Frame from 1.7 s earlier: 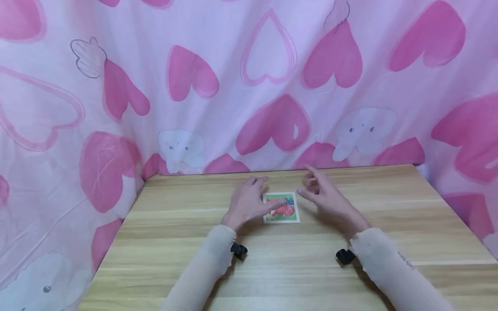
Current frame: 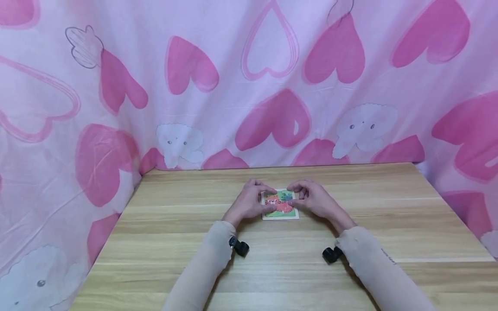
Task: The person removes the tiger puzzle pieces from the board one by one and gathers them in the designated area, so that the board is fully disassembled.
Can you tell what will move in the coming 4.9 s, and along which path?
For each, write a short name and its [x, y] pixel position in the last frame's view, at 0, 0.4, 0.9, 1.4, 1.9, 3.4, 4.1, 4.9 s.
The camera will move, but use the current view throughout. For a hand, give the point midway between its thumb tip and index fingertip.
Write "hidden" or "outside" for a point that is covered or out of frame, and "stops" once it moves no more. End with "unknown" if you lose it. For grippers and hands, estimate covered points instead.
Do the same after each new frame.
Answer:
green and blue puzzle piece: [286, 195] [287, 194] [286, 195] [290, 193] [316, 178] [351, 191] stops
right hand: [291, 198] [292, 196] [292, 195] [295, 192] [321, 179] [357, 189] stops

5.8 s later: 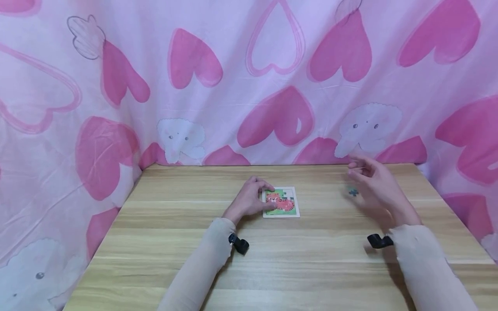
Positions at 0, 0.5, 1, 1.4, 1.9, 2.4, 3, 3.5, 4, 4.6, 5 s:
red patterned puzzle piece: [288, 201] [288, 201] [288, 201] [288, 201] [288, 201] [288, 202] [288, 202] [288, 201] [289, 200] [315, 181] [343, 173]
right hand: [351, 164] [324, 167] [299, 184] [295, 191] [293, 202] [294, 204] [294, 203] [294, 202] [296, 200] [320, 183] [349, 174]

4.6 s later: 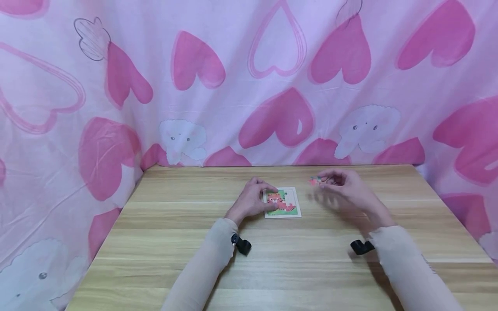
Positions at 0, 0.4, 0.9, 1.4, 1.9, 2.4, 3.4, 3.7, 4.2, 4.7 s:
red patterned puzzle piece: [316, 181] [343, 173] [356, 179] [360, 194] [356, 200] stops
right hand: [321, 183] [350, 174] [365, 180] [368, 195] [365, 202] [364, 204] [363, 204] [364, 203] [370, 190] [354, 173]

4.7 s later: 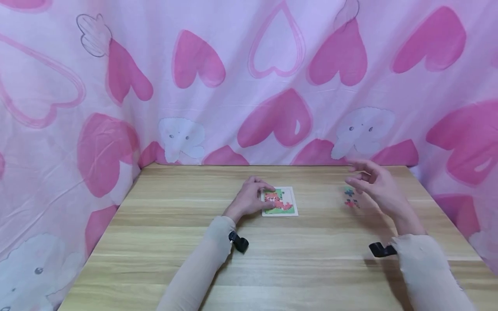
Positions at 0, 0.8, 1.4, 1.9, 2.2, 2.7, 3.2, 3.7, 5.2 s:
right hand: [350, 172] [295, 188] [290, 196] [288, 203] [291, 206] [291, 208] [291, 209] [291, 208] [296, 203]

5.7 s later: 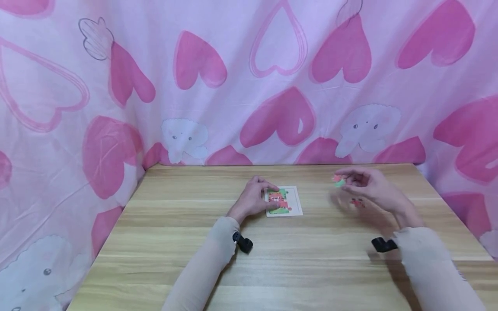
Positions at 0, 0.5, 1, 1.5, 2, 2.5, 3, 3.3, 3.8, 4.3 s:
red and green puzzle piece: [338, 181] [374, 179] [375, 199] [364, 213] [364, 217] stops
right hand: [343, 182] [379, 182] [382, 202] [368, 214] [367, 217] [367, 217] [367, 217] [367, 216] stops

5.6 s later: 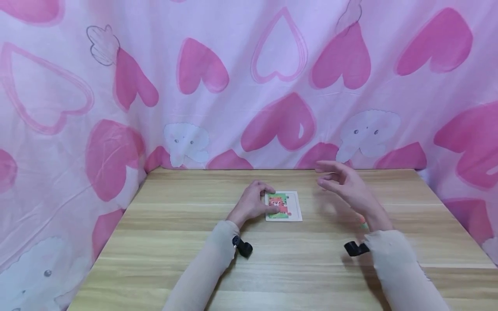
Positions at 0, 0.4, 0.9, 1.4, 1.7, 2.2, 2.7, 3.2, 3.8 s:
right hand: [319, 174] [294, 184] [288, 194] [289, 200] [289, 202] [288, 202] [288, 202] [288, 201] [286, 198]

